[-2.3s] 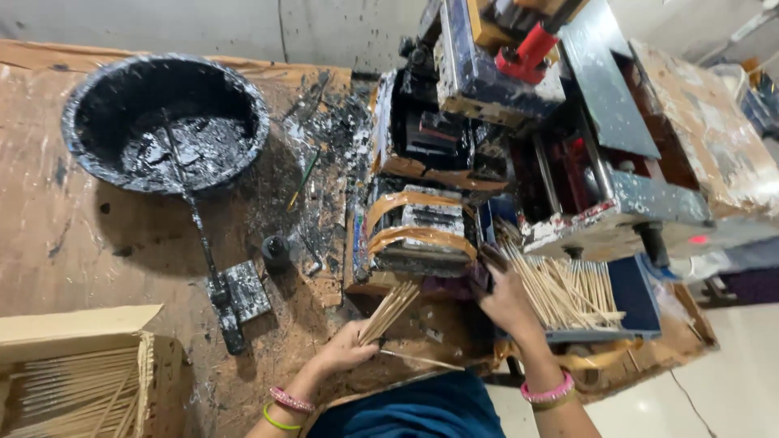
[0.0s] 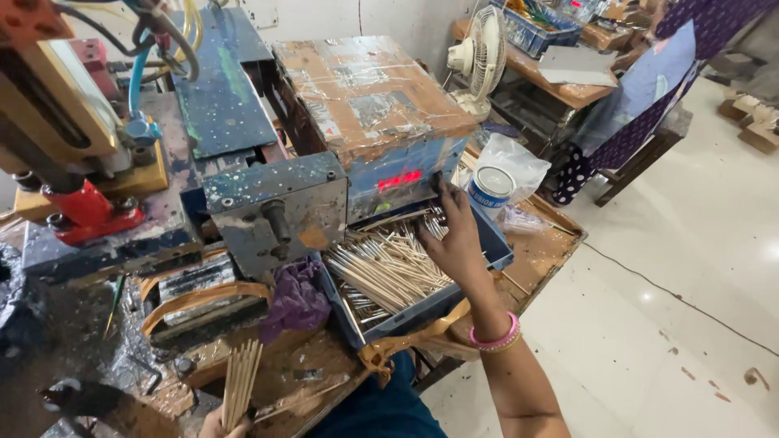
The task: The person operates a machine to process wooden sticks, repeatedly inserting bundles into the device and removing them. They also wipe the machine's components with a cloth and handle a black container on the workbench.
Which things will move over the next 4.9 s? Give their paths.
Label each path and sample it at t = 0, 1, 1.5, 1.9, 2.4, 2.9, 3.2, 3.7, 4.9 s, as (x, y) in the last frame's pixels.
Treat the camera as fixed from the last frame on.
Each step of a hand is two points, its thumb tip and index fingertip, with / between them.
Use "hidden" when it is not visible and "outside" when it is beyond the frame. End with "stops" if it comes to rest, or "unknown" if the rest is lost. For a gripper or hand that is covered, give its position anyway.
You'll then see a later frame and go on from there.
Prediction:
bundle of wooden sticks: (240, 387) hidden hidden hidden (256, 373) (260, 359) (260, 363) (265, 359) (283, 340)
right hand: (419, 228)/(439, 180) (420, 213)/(451, 169) (420, 215)/(446, 166) (413, 221)/(433, 177) (358, 252)/(366, 205) (370, 259)/(380, 224) (378, 249)/(389, 219) (368, 246)/(384, 212) (187, 415)/(165, 374)

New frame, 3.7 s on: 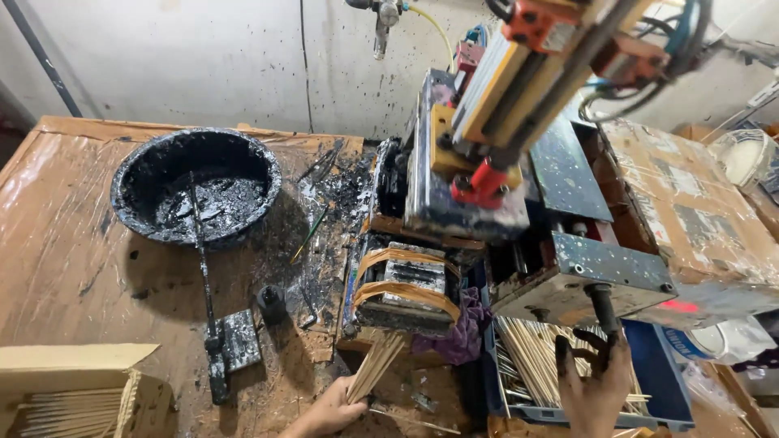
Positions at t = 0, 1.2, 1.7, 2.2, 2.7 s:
bundle of wooden sticks: (376, 365) (393, 354) (401, 352) (381, 387) (391, 381)
black squeeze bottle: (271, 304) (271, 304) (279, 293) (330, 225) (374, 212)
left hand: (365, 406)/(366, 400) (364, 400)/(363, 392) (379, 399)/(383, 390) (383, 410)/(392, 396) (382, 410)/(388, 392)
right hand: (566, 343)/(608, 323) (344, 402)/(342, 352) (273, 309)/(286, 287) (329, 233)/(331, 225) (383, 210)/(374, 207)

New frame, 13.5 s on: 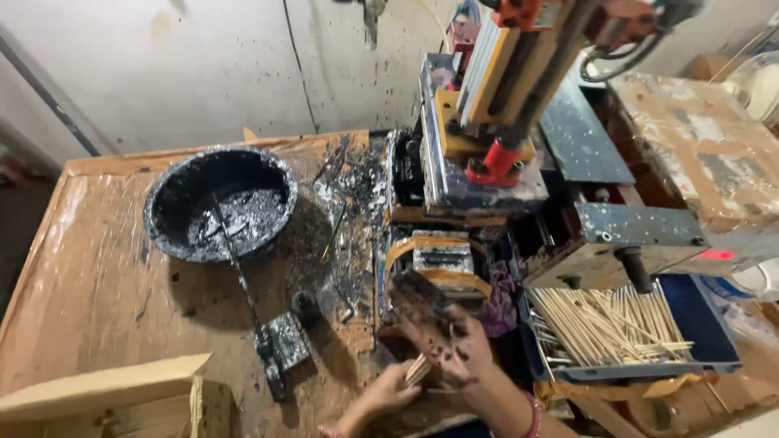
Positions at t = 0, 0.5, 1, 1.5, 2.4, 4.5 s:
bundle of wooden sticks: (419, 369) (426, 365) (405, 378) (316, 381) (342, 398) (348, 404)
single wooden stick: hidden (463, 402) (457, 422) (353, 386) (375, 384) (372, 374)
left hand: (419, 393)/(423, 372) (417, 404)/(426, 379) (390, 415)/(406, 396) (311, 401)/(316, 387) (331, 431)/(322, 415) (348, 428)/(340, 409)
right hand: (434, 312)/(412, 304) (507, 353)/(504, 354) (544, 369)/(545, 354) (609, 344)/(626, 321) (599, 335)/(619, 300) (695, 358)/(700, 347)

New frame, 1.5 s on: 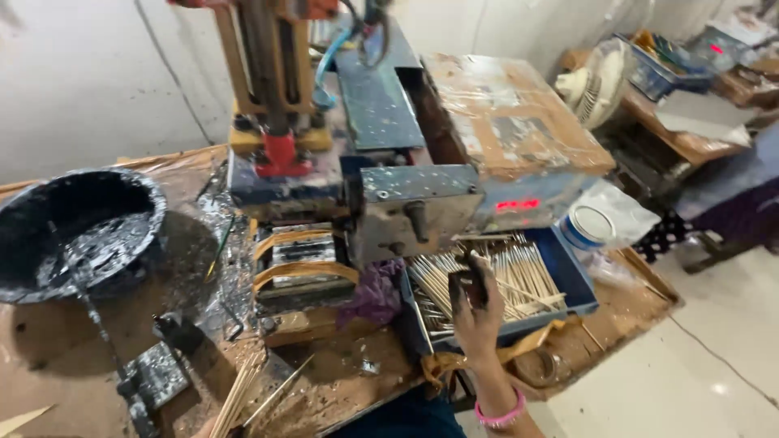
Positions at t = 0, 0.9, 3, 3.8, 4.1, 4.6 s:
bundle of wooden sticks: (239, 395) (248, 398) (266, 406) (287, 384) stops
single wooden stick: (278, 391) (279, 378) (285, 370) (258, 373) stops
roll of brown tape: (536, 363) (536, 363) (536, 363) outside (472, 356) (381, 270)
left hand: (235, 417)/(239, 401) (239, 434)/(228, 421) (266, 430)/(257, 414) (422, 423)/(464, 423) (340, 334)/(367, 324) (267, 288)/(256, 260)
right hand: (460, 283)/(469, 260) (447, 276)/(456, 242) (538, 281)/(542, 271) outside (529, 341)/(497, 337) (394, 261)/(393, 247)

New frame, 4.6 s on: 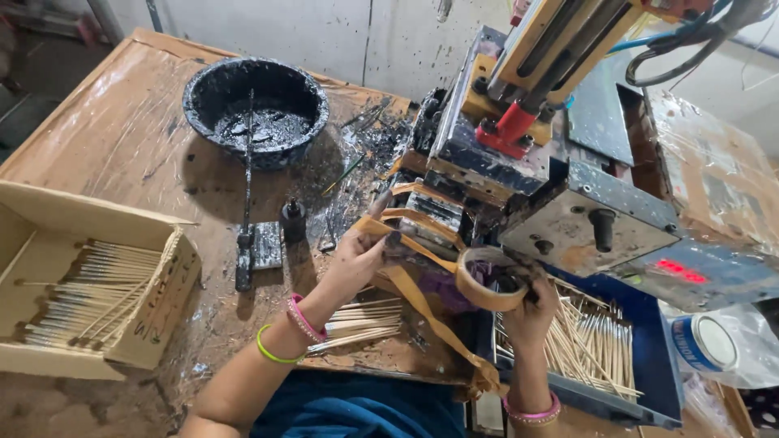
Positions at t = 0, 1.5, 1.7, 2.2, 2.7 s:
roll of brown tape: (492, 280) (487, 210) (486, 209) (485, 217) (490, 233)
left hand: (390, 238)/(393, 209) (405, 170)/(406, 157) (400, 165)/(401, 151) (408, 174)/(436, 170) (377, 171)/(396, 159)
right hand: (509, 279)/(516, 267) (504, 239)/(510, 234) (508, 235)/(510, 232) (499, 241)/(504, 233) (509, 251)/(513, 240)

